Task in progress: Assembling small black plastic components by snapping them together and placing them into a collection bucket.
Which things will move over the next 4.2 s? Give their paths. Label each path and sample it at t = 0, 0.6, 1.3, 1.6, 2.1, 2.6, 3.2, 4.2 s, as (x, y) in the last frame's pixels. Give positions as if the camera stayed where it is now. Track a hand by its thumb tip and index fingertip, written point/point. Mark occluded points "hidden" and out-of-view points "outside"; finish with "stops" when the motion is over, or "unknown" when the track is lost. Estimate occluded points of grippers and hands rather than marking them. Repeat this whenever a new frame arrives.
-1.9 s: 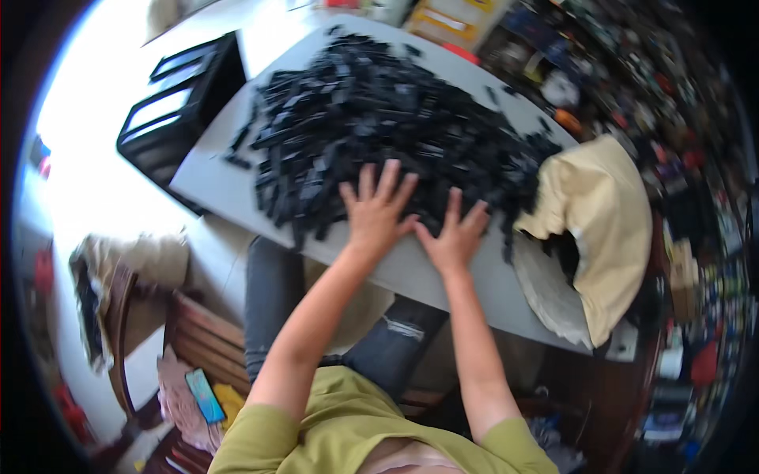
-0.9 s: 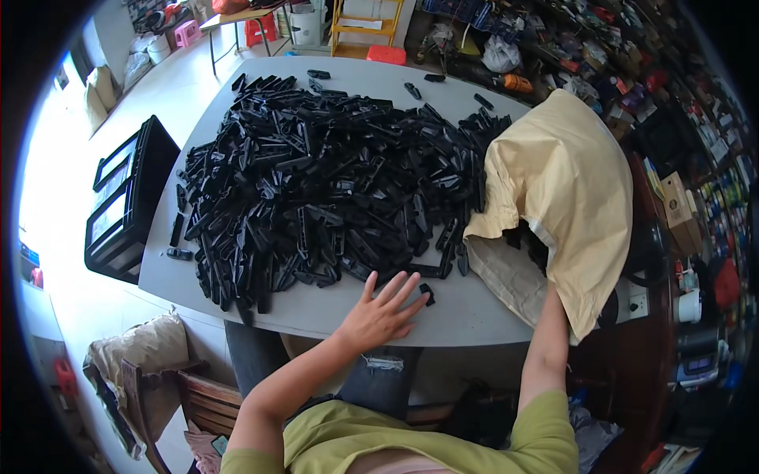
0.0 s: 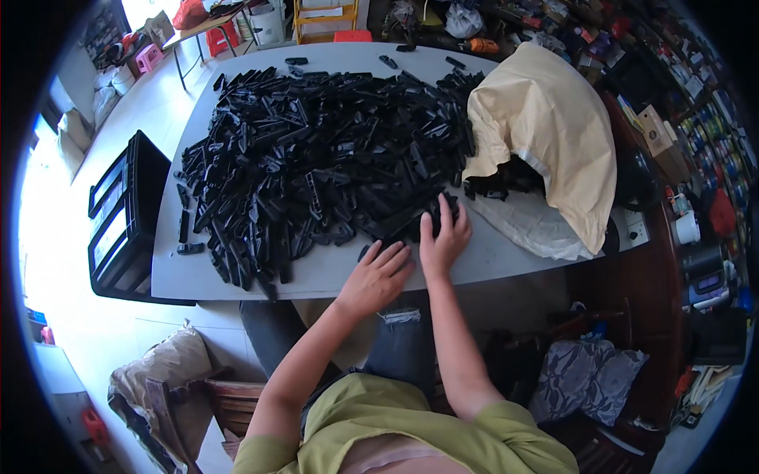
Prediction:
handful of small black plastic clips: (436, 213) (435, 239) (435, 239) (435, 239) hidden hidden hidden hidden
long black plastic piece: hidden (366, 258) (346, 283) (342, 287) (346, 302) (331, 342) stops
small black plastic clip: hidden hidden (389, 259) (382, 275) hidden hidden hidden hidden
small black plastic clip: hidden hidden hidden hidden hidden (406, 258) (388, 274) hidden
left hand: (399, 283)/(412, 264) (371, 263)/(367, 247) (350, 282)/(347, 267) (349, 285)/(349, 270) (351, 305)/(357, 287) (355, 275)/(358, 260) (355, 287)/(354, 273) (336, 279)/(330, 266)
right hand: (425, 215)/(441, 196) (446, 265)/(450, 250) (380, 270)/(383, 250) (381, 281)/(382, 266) (387, 275)/(386, 260) (404, 261)/(406, 247) (383, 280)/(384, 264) (395, 276)/(396, 264)

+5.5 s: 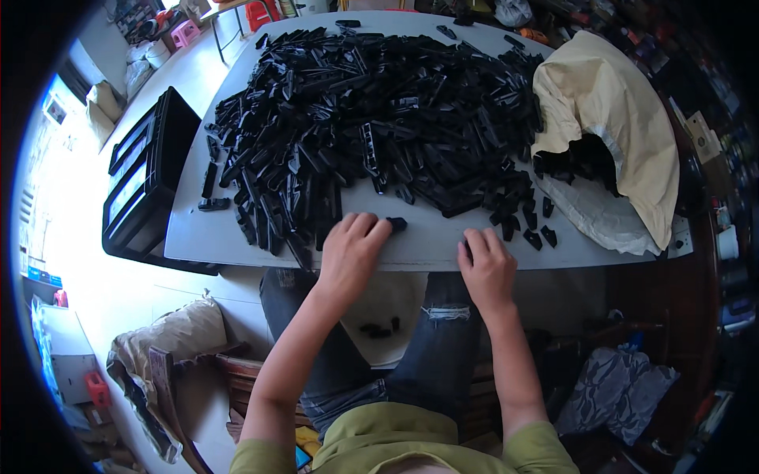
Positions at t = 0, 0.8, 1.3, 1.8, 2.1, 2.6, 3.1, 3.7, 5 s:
long black plastic piece: (394, 225) (404, 269) hidden hidden hidden hidden hidden hidden hidden
small black plastic clip: (466, 248) (433, 265) hidden hidden hidden hidden hidden hidden hidden
long black plastic piece: hidden hidden (301, 269) (412, 252) (403, 250) (398, 261) hidden hidden hidden
small black plastic clip: hidden hidden (489, 229) (449, 249) (455, 250) (430, 264) hidden hidden hidden
small black plastic clip: hidden hidden (456, 223) (456, 223) (456, 223) (456, 223) (452, 228) (449, 238) hidden
long black plastic piece: hidden hidden hidden hidden hidden hidden hidden (349, 199) (386, 219)
left hand: (377, 241)/(384, 226) (402, 281)/(409, 261) (313, 264)/(299, 258) (389, 252)/(402, 239) (400, 259)/(411, 237) (400, 272)/(407, 252) (330, 237)/(325, 221) (373, 268)/(371, 246) (386, 227)/(382, 212)
right hand: (465, 244)/(469, 237) (426, 268)/(431, 248) (484, 225)/(489, 218) (448, 256)/(453, 237) (453, 254)/(458, 238) (425, 274)/(422, 251) (438, 226)/(456, 213) (448, 242)/(455, 226) (474, 235)/(470, 213)

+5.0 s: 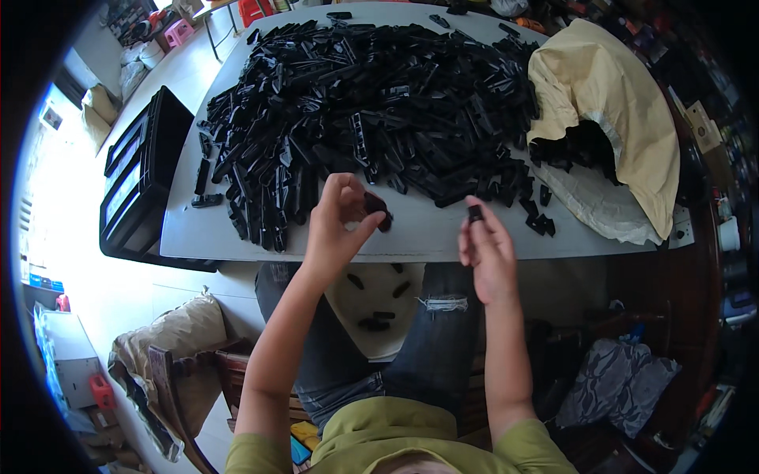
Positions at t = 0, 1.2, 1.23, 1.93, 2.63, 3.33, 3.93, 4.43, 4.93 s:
long black plastic piece: hidden (421, 185) (421, 185) (405, 246) (392, 245) hidden hidden hidden hidden
small black plastic clip: hidden (520, 225) (519, 226) (441, 245) (424, 253) hidden hidden hidden hidden
long black plastic piece: hidden hidden hidden (454, 194) (454, 194) (445, 238) (422, 245) (423, 254) hidden
small black plastic clip: hidden hidden hidden (525, 218) (525, 218) (520, 227) (455, 245) (463, 259) hidden
left hand: (377, 218)/(372, 204) (412, 186)/(417, 173) (412, 196)/(416, 183) (398, 256)/(403, 233) (394, 255)/(401, 239) (425, 240)/(436, 223) (414, 257)/(419, 239) (415, 263)/(420, 247) (399, 213)/(409, 192)
right hand: (467, 225)/(462, 203) (513, 224)/(522, 210) (510, 224)/(518, 210) (431, 248)/(435, 213) (410, 261)/(414, 241) (512, 233)/(511, 212) (452, 255)/(453, 235) (456, 270)/(459, 251) (527, 213)/(528, 198)

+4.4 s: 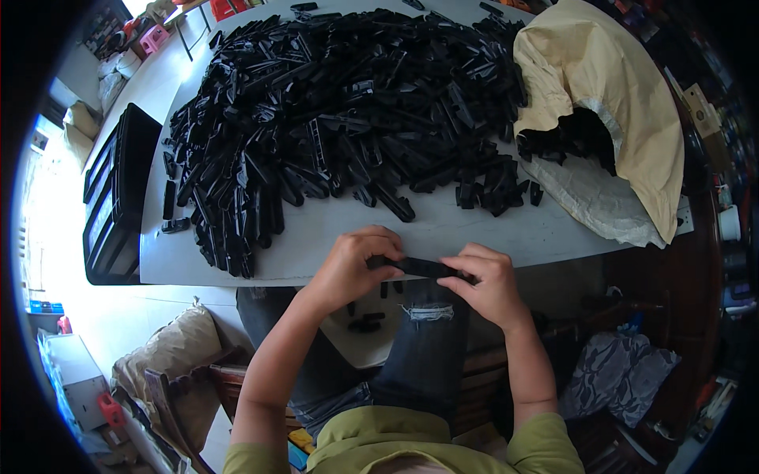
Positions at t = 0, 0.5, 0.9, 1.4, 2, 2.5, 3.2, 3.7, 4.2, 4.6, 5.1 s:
long black plastic piece: (396, 204) (402, 208) (416, 239) (392, 258) (387, 264) (377, 300) hidden hidden hidden hidden hidden
small black plastic clip: hidden hidden (500, 219) (429, 260) (429, 269) hidden hidden hidden hidden hidden hidden
long black plastic piece: hidden hidden hidden hidden hidden hidden (407, 235) (390, 254) hidden hidden hidden
small black plastic clip: hidden hidden hidden (485, 234) (485, 234) (485, 234) (454, 241) (428, 263) hidden hidden hidden
long black plastic piece: hidden hidden hidden hidden hidden hidden hidden hidden (388, 212) (403, 240) (381, 248)
small black plastic clip: hidden hidden hidden hidden hidden hidden hidden (471, 226) (469, 226) (469, 226) (416, 253)
left hand: (395, 275)/(400, 258) (374, 223)/(383, 199) (394, 256)/(397, 244) (397, 271)/(402, 254) (380, 274)/(384, 256) (371, 274)/(378, 257) (400, 242)/(405, 216) (391, 264)/(400, 246) (374, 218)/(385, 204) (406, 235)/(412, 209) (386, 259)/(391, 242)
right hand: (440, 281)/(442, 260) (519, 212)/(519, 196) (484, 227)/(495, 209) (425, 270)/(430, 250) (425, 276)/(433, 261) (448, 258)/(464, 243) (448, 248)/(450, 231) (420, 271)/(420, 251) (467, 234)/(463, 221) (468, 233)/(465, 219) (416, 261)/(419, 234)

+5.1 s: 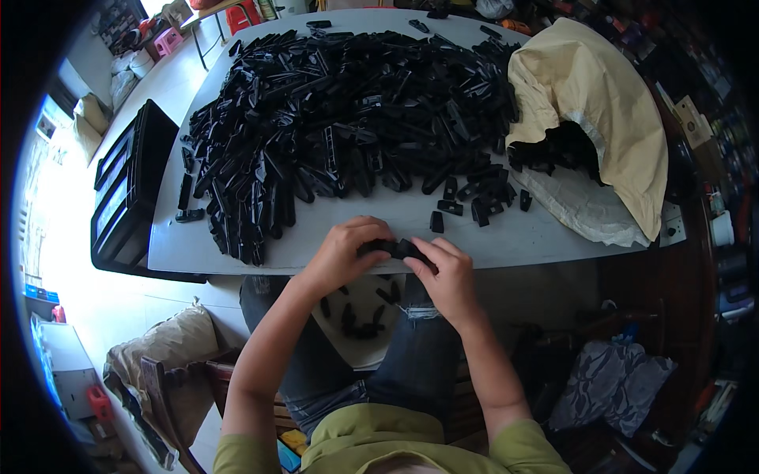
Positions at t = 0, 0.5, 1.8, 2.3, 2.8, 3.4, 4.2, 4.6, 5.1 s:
long black plastic piece: (379, 246) (394, 267) hidden hidden hidden hidden hidden hidden hidden
small black plastic clip: (436, 222) (436, 222) (421, 253) hidden hidden hidden hidden hidden hidden
long black plastic piece: hidden hidden (427, 206) (422, 223) (404, 249) hidden hidden hidden hidden
small black plastic clip: hidden hidden hidden (458, 208) (446, 252) hidden hidden hidden hidden
long black plastic piece: hidden hidden (409, 177) (409, 177) (409, 177) (416, 173) (400, 242) hidden hidden
small black plastic clip: hidden hidden hidden hidden hidden (479, 203) (432, 245) hidden hidden
long black plastic piece: hidden hidden hidden hidden hidden hidden (423, 188) (423, 188) (407, 242)
small black plastic clip: hidden hidden hidden hidden hidden hidden (493, 208) (493, 209) (438, 237)
left hand: (384, 258)/(389, 241) (382, 265)/(394, 247) (392, 259)/(399, 244) (408, 231)/(419, 213) (392, 259)/(398, 243) (398, 196)/(404, 179) (401, 251)/(404, 234) (395, 236)/(402, 219) (402, 247)/(409, 228)
right hand: (411, 259)/(415, 235) (417, 265)/(415, 244) (412, 262)/(415, 243) (453, 218)/(456, 200) (438, 257)/(439, 238) (485, 225)/(474, 207) (431, 252)/(432, 232) (496, 220)/(496, 208) (441, 246)/(445, 227)

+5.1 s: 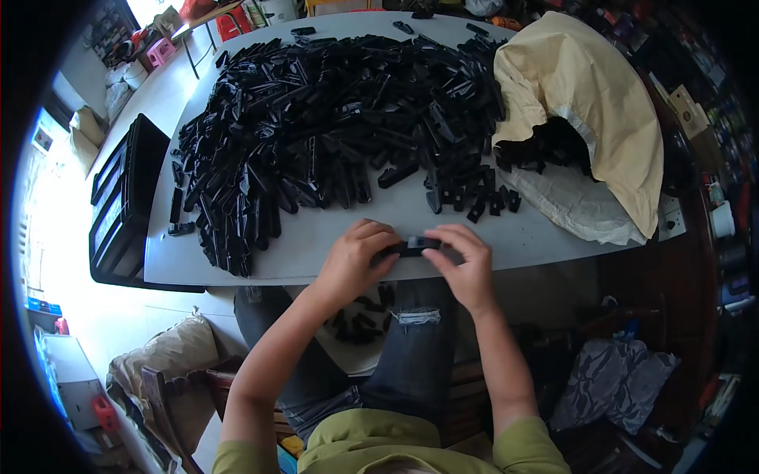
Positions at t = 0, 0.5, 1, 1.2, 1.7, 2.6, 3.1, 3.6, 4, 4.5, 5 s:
small black plastic clip: (423, 243) (425, 264) hidden hidden hidden hidden hidden hidden hidden hidden hidden
long black plastic piece: hidden hidden (429, 188) (414, 210) (398, 253) hidden hidden hidden hidden hidden hidden
small black plastic clip: (476, 211) (476, 211) (478, 221) (475, 222) (433, 253) hidden hidden hidden hidden hidden hidden
long black plastic piece: (397, 174) (397, 174) (397, 174) (397, 174) (397, 174) (407, 175) (403, 238) (382, 261) hidden hidden hidden
small black plastic clip: hidden hidden hidden hidden hidden (444, 205) (430, 254) (428, 272) hidden hidden hidden
long black plastic piece: hidden hidden hidden hidden hidden hidden hidden hidden hidden (374, 222) (369, 265)
small black plastic clip: hidden hidden hidden hidden hidden hidden hidden (446, 192) (442, 193) (437, 237) (404, 258)
left hand: (389, 254)/(395, 235) (386, 267)/(395, 253) (420, 206)/(431, 191) (414, 222)/(416, 200) (397, 261)/(403, 244) (390, 191)/(392, 181) (388, 241)/(405, 221) (381, 270)/(384, 254) (352, 269)/(362, 257) (368, 258)/(384, 242) (363, 278)/(368, 260)
right hand: (428, 252)/(431, 233) (420, 268)/(425, 250) (478, 226)/(485, 207) (467, 233)/(471, 213) (434, 263)/(439, 247) (449, 213)/(453, 200) (437, 257)/(434, 239) (423, 279)/(425, 258) (437, 226)/(429, 202) (437, 241)/(440, 227) (404, 267)/(403, 248)

